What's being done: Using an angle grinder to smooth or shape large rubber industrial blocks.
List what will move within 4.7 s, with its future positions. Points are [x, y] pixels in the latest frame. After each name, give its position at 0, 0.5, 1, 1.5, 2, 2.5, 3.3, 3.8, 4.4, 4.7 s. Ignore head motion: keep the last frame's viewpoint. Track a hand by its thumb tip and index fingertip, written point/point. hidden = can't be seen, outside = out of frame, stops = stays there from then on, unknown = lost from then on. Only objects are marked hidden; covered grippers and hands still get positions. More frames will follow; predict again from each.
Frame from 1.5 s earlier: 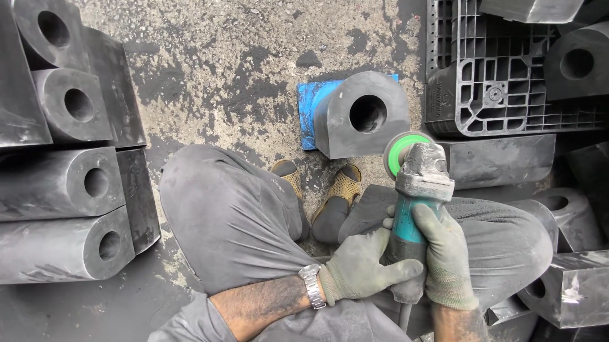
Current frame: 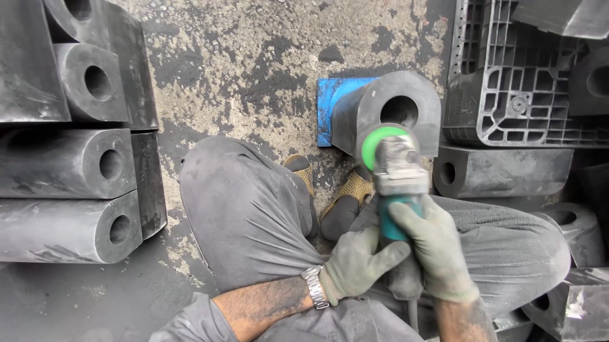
teal angle grinder with green disc: [400, 207] [397, 201] [404, 202] [480, 206] [463, 221] [424, 227] [432, 216] [420, 223] [427, 221] [395, 240]
black D-shaped rubber block with hole: [390, 116] [390, 116] [390, 116] [391, 117] [387, 113] [376, 119] stops
left hand: [402, 248]/[384, 239] [399, 240]/[377, 238] [405, 241]/[388, 233] [387, 144]/[359, 113] [382, 105]/[374, 73] [384, 104]/[411, 79] [403, 81]/[396, 80] stops
right hand: [396, 205]/[390, 194] [396, 198]/[390, 188] [404, 201]/[395, 194] [509, 209]/[476, 185] [480, 216]/[453, 197] [416, 226]/[409, 214] [424, 213]/[415, 205] [409, 224]/[403, 215] [415, 220]/[407, 211] [391, 242]/[382, 234]

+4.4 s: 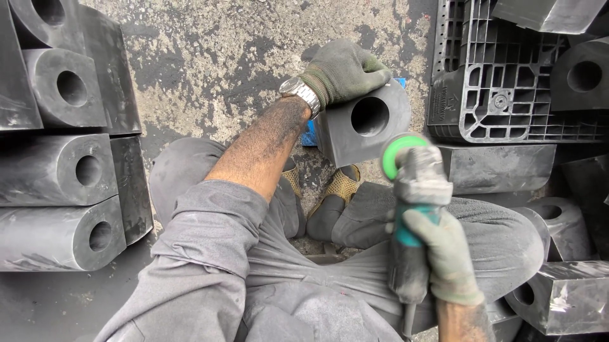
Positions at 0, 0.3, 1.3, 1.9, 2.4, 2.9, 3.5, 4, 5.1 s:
teal angle grinder with green disc: [416, 217] [385, 236] [374, 238] [395, 215] [395, 214] [404, 208] [418, 198] [422, 208] [409, 217]
left hand: [386, 76]/[382, 74] [386, 75]/[383, 73] [386, 77]/[383, 75] [385, 76]/[382, 75] [384, 76]/[379, 74] [384, 76]/[379, 75] [353, 60]/[331, 44] [357, 114]/[309, 81] [355, 107]/[356, 56]
right hand: [404, 216]/[396, 206] [380, 239]/[372, 231] [371, 237]/[365, 225] [382, 214]/[376, 204] [382, 213]/[376, 205] [393, 203]/[384, 200] [414, 194]/[400, 192] [414, 203]/[402, 198] [396, 216]/[386, 212]

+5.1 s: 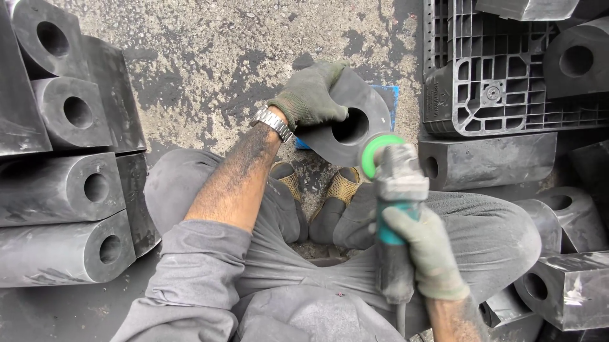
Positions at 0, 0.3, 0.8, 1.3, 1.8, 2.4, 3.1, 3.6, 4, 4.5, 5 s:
teal angle grinder with green disc: [398, 215] [368, 232] [368, 227] [371, 227] [377, 227] [394, 218] [428, 215] [363, 242] [388, 226] [384, 228] [381, 227]
left hand: [341, 112]/[339, 62] [344, 111]/[345, 59] [351, 107]/[344, 70] [351, 104]/[346, 71] [347, 103]/[344, 72] [346, 100]/[344, 68] [341, 116]/[337, 67] [346, 114]/[372, 80] [351, 120]/[370, 80] [346, 117]/[360, 83] [333, 124]/[311, 100]
right hand: [384, 215]/[377, 211] [358, 235]/[354, 224] [357, 232]/[354, 219] [360, 229]/[356, 216] [366, 228]/[362, 218] [380, 221]/[372, 215] [423, 211]/[408, 205] [350, 245]/[346, 233] [377, 226]/[371, 218] [372, 231]/[366, 220] [369, 234]/[364, 223]

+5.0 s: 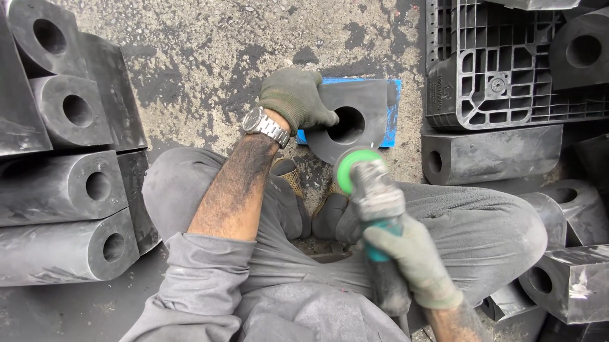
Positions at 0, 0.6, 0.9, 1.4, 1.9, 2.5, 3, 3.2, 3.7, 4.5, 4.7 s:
teal angle grinder with green disc: [381, 228] [399, 205] [377, 230] [370, 231] [374, 229] [392, 210] [400, 192] [397, 172] [393, 200] [387, 212] [406, 196]
left hand: [332, 124]/[309, 100] [332, 108]/[337, 69] [330, 110]/[334, 69] [325, 114]/[326, 56] [320, 110]/[310, 76] stops
right hand: [368, 235]/[364, 223] [387, 205]/[379, 200] [367, 233]/[363, 221] [362, 233]/[358, 214] [364, 230]/[359, 210] [386, 207]/[380, 206] [389, 190]/[384, 188] [388, 171]/[383, 170] [381, 200]/[376, 195] [380, 217]/[374, 208] [396, 196]/[388, 196]

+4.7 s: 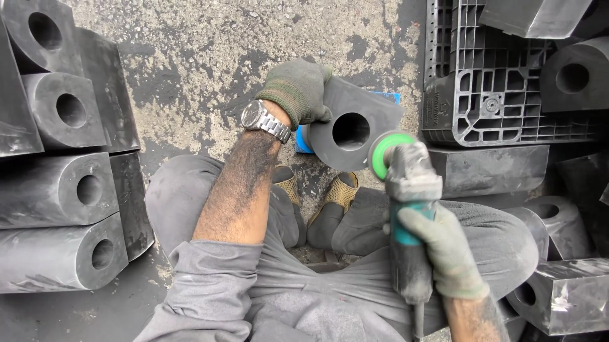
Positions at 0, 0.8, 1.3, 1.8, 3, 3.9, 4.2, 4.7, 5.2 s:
teal angle grinder with green disc: [412, 214] [393, 232] [415, 169] [385, 154] [509, 191] [495, 201] [498, 202] [466, 205] [453, 202]
left hand: [328, 119]/[319, 86] [327, 120]/[319, 85] [323, 115]/[320, 85] [315, 98]/[324, 84] [370, 116]/[349, 76] [385, 166]/[351, 162] [351, 125]/[313, 134] [306, 143]/[294, 143] [322, 143]/[298, 135]
right hand: [403, 213]/[393, 213] [388, 232]/[380, 230] [409, 163]/[400, 161] [377, 148]/[373, 145] [542, 184]/[505, 167] [524, 186]/[488, 175] [526, 192]/[491, 178] [480, 198]/[458, 180] [452, 198]/[442, 180]

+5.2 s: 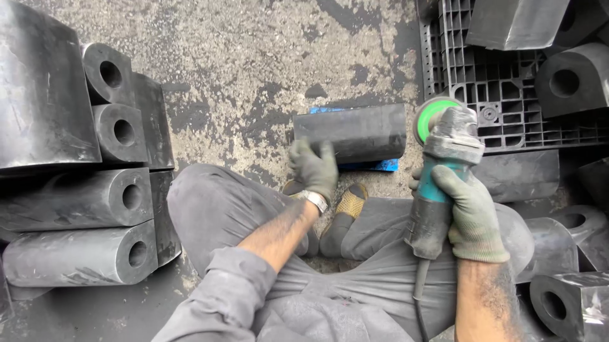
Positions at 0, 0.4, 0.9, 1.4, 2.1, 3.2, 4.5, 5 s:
teal angle grinder with green disc: [442, 177] [338, 169] [301, 159] [340, 156] [359, 149] [445, 142] [499, 163] [485, 158]
black D-shaped rubber block with hole: [350, 135] [357, 133] [357, 133] [357, 133] [357, 133] [359, 134] [287, 136] [255, 133]
left hand: [328, 144]/[306, 138] [321, 173]/[342, 176] [283, 163]/[295, 165] [323, 152]/[328, 158] [345, 149]/[345, 155] [412, 126]/[420, 145] [284, 173]/[287, 156] [286, 138]/[265, 145]
right hand: [439, 170]/[431, 160] [324, 160]/[326, 157] [283, 151]/[292, 153] [328, 143]/[330, 144] [349, 137]/[350, 139] [457, 120]/[447, 126] [529, 145]/[502, 141] [513, 139]/[493, 134]

